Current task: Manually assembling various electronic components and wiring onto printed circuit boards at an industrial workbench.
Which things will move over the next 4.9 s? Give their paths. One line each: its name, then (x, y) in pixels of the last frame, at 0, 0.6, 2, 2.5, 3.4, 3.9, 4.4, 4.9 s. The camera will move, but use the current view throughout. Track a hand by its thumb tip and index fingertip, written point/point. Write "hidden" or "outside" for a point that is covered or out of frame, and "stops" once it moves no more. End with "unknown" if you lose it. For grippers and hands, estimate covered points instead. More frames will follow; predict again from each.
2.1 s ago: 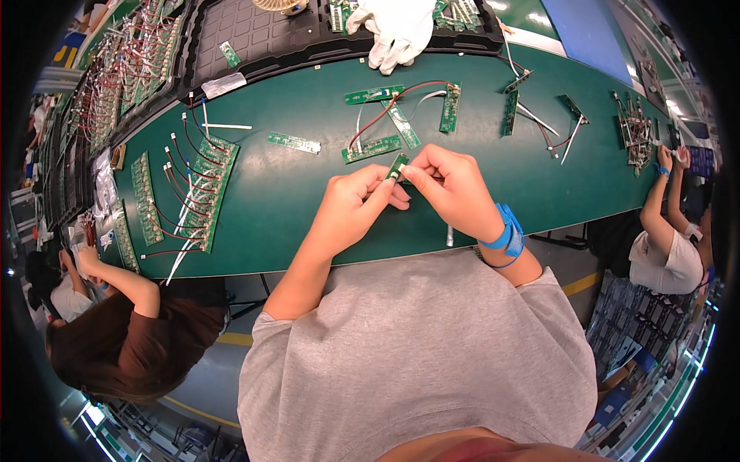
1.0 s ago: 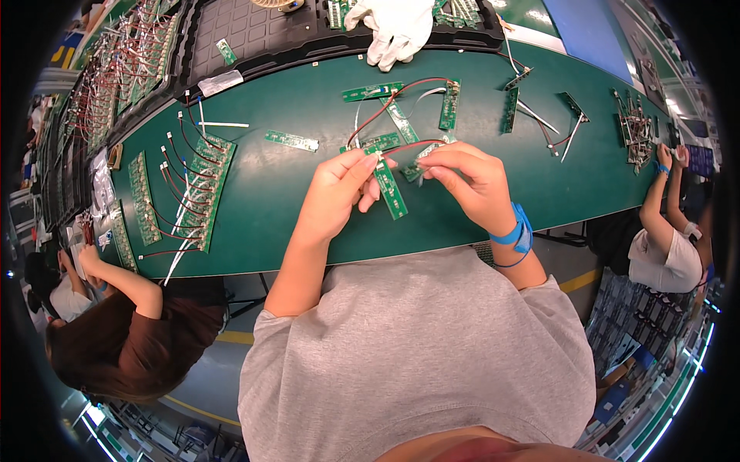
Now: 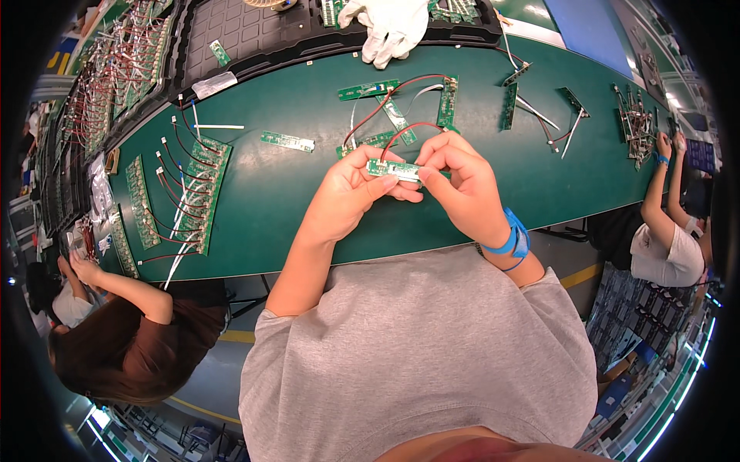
narrow green circuit board: (395, 171) (398, 168) (399, 173) (399, 173) (401, 173) (402, 173) (400, 176) (373, 134)
green circuit board with wires: (439, 169) (450, 125) (436, 137) (434, 138) (427, 133) (426, 133) (422, 140) (413, 104)
left hand: (392, 175)/(397, 160) (390, 170)/(390, 154) (382, 174)/(392, 156) (382, 174)/(393, 156) (386, 176)/(394, 157) (386, 177)/(394, 158) (391, 179)/(394, 160) (368, 141)/(353, 115)
right hand: (424, 172)/(429, 176) (426, 171)/(432, 173) (424, 172)/(429, 176) (421, 174)/(426, 176) (419, 172)/(424, 174) (418, 172)/(424, 174) (412, 177)/(418, 178) (451, 151)/(456, 129)

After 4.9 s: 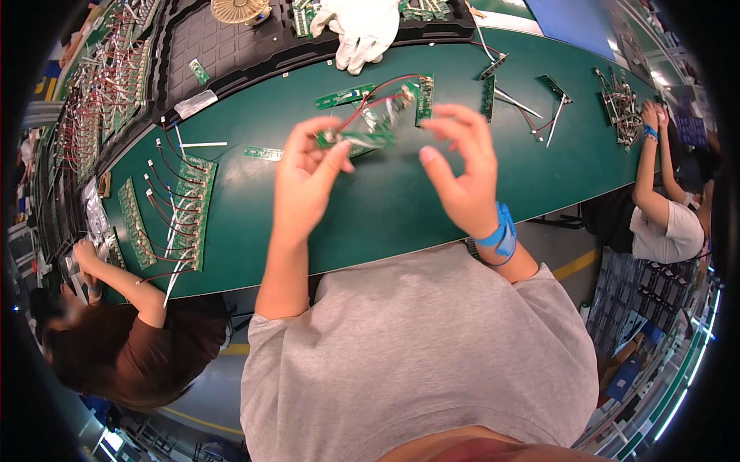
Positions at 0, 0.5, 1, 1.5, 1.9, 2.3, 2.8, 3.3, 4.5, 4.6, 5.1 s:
narrow green circuit board: (353, 140) (353, 119) stops
narrow green circuit board: (266, 154) (270, 157) (262, 156) (304, 176) (296, 173) (342, 184) (366, 184) (371, 185) (384, 182) stops
green circuit board with wires: (488, 98) (488, 98) (466, 108) (481, 109) (478, 108) (437, 151) (401, 198) (393, 183) (399, 182) stops
left hand: (347, 147)/(331, 122) (252, 168)/(248, 149) (259, 169)/(250, 165) (301, 177)/(302, 166) (294, 173)/(303, 153) (340, 172)/(357, 169) (364, 176)/(383, 175) (356, 163)/(372, 160) (370, 175)/(386, 173) stops
right hand: (431, 150)/(433, 127) (521, 132)/(528, 129) (536, 120)/(536, 119) (527, 110)/(524, 98) (533, 120)/(525, 99) (477, 148)/(467, 140) (412, 179)/(407, 183) (405, 178)/(399, 185) (405, 186)/(407, 195) stops

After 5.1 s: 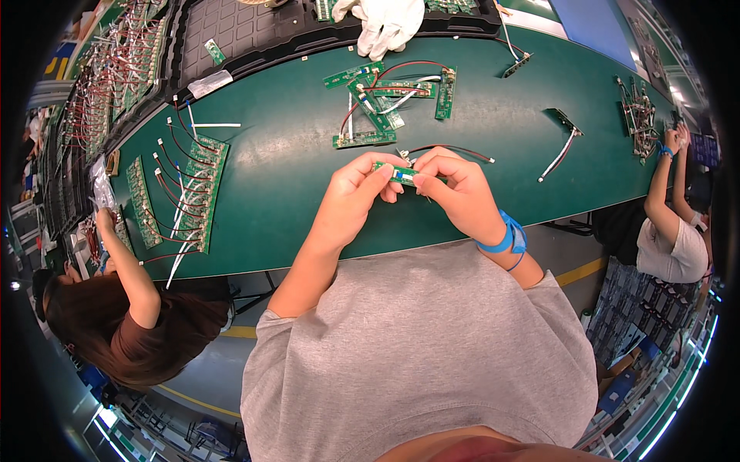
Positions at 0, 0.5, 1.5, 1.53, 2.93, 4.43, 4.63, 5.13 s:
narrow green circuit board: (401, 174) (397, 179) (369, 176) (369, 176) (392, 183) (345, 119) stops
green circuit board with wires: (417, 177) (414, 177) (381, 194) (380, 194) (402, 213) (401, 150) stops
green circuit board with wires: (563, 121) (563, 121) (563, 121) (563, 121) (563, 121) (539, 150) (528, 150) (499, 157)
narrow green circuit board: (214, 51) (214, 51) (214, 51) (214, 51) (214, 51) hidden hidden (305, 77)
left hand: (389, 166)/(403, 162) (388, 174)/(388, 167) (375, 161)/(377, 162) (376, 161)/(378, 162) (393, 194)/(397, 171) (213, 45)/(201, 50) (217, 41)/(209, 46) (302, 71)/(294, 51)
right hand: (417, 180)/(420, 187) (473, 158)/(479, 134) (429, 207)/(419, 206) (426, 207)/(415, 205) (403, 183)/(417, 186) (519, 180)/(517, 166) (487, 182)/(491, 176) (460, 155)/(461, 147)

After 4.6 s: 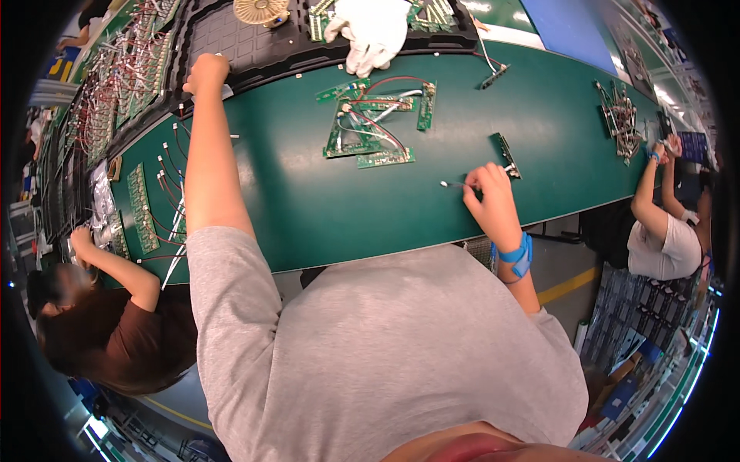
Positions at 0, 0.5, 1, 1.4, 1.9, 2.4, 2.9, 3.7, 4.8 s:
green circuit board with wires: (505, 155) (474, 159) (425, 159) (420, 159) (414, 170) (418, 186) (424, 188) (427, 183) (424, 207)
narrow green circuit board: hidden (298, 91) (386, 168) (391, 174) (392, 179) (381, 172) (385, 178) (387, 177) (403, 177)
left hand: (219, 58)/(211, 62) (297, 86)/(290, 69) (382, 175)/(386, 161) (388, 183)/(390, 172) (394, 188)/(388, 186) (382, 171)/(375, 167) (387, 181)/(381, 176) (388, 180)/(382, 176) (386, 165)/(386, 158)
right hand: (470, 189)/(473, 184) (441, 163)/(442, 156) (405, 173)/(401, 175) (406, 173)/(411, 187) (403, 187)/(405, 199) (438, 179)/(433, 175) (434, 193)/(432, 178) (431, 170)/(421, 172) (413, 183)/(413, 186)

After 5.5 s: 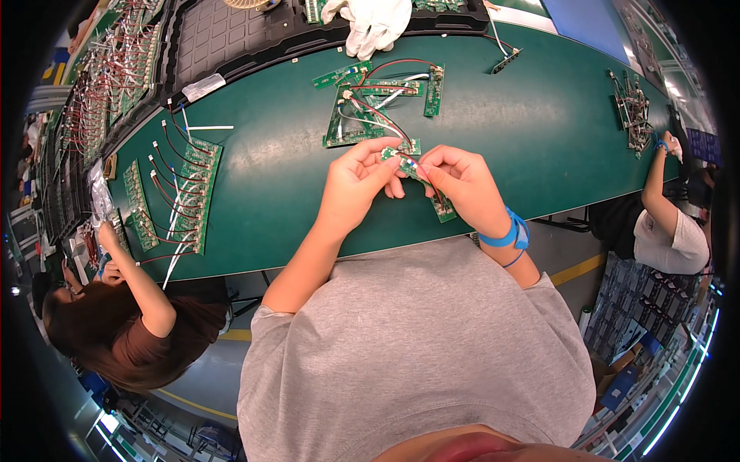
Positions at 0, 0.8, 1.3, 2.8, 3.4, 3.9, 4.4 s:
green circuit board with wires: (439, 201) (438, 199) (440, 200) (440, 144) (422, 107) stops
narrow green circuit board: (407, 165) (407, 167) (407, 168) (353, 114) hidden hidden hidden
green circuit board with wires: (505, 60) (505, 60) (505, 60) (505, 60) (493, 91) (483, 113) hidden
left hand: (394, 162)/(396, 140) (395, 163)/(402, 144) (394, 164)/(401, 146) (360, 110)/(351, 94) outside outside outside
right hand: (420, 169)/(421, 174) (420, 172)/(424, 179) (420, 171)/(424, 180) (484, 78)/(501, 52) (478, 64)/(478, 42) (477, 61)/(480, 49) (455, 69)/(450, 67)

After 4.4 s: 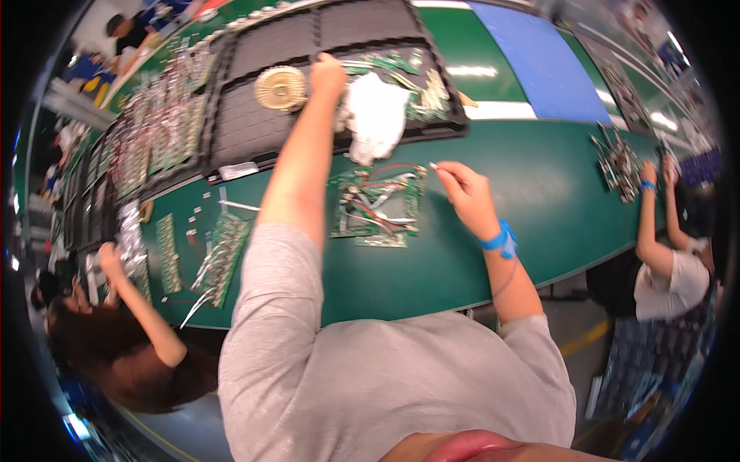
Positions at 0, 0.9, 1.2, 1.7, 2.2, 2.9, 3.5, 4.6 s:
green circuit board with wires: hidden hidden hidden hidden hidden (394, 239) (431, 245) (386, 231)
narrow green circuit board: hidden (414, 215) (408, 216) (415, 218) (400, 228) (383, 211) (383, 215) (348, 186)
left hand: (333, 67)/(322, 61) (417, 225)/(423, 227) (409, 228)/(408, 203) (409, 236)/(411, 209) (399, 238)/(396, 234) (391, 217)/(389, 210) (385, 221)/(384, 210) (329, 175)/(335, 164)
right hand: (441, 172)/(438, 170) (417, 216)/(414, 216) (422, 208)/(421, 210) (425, 211)/(432, 216) (412, 226)/(417, 229) (412, 245)/(401, 228) (425, 227)/(417, 218) (383, 196)/(381, 199)

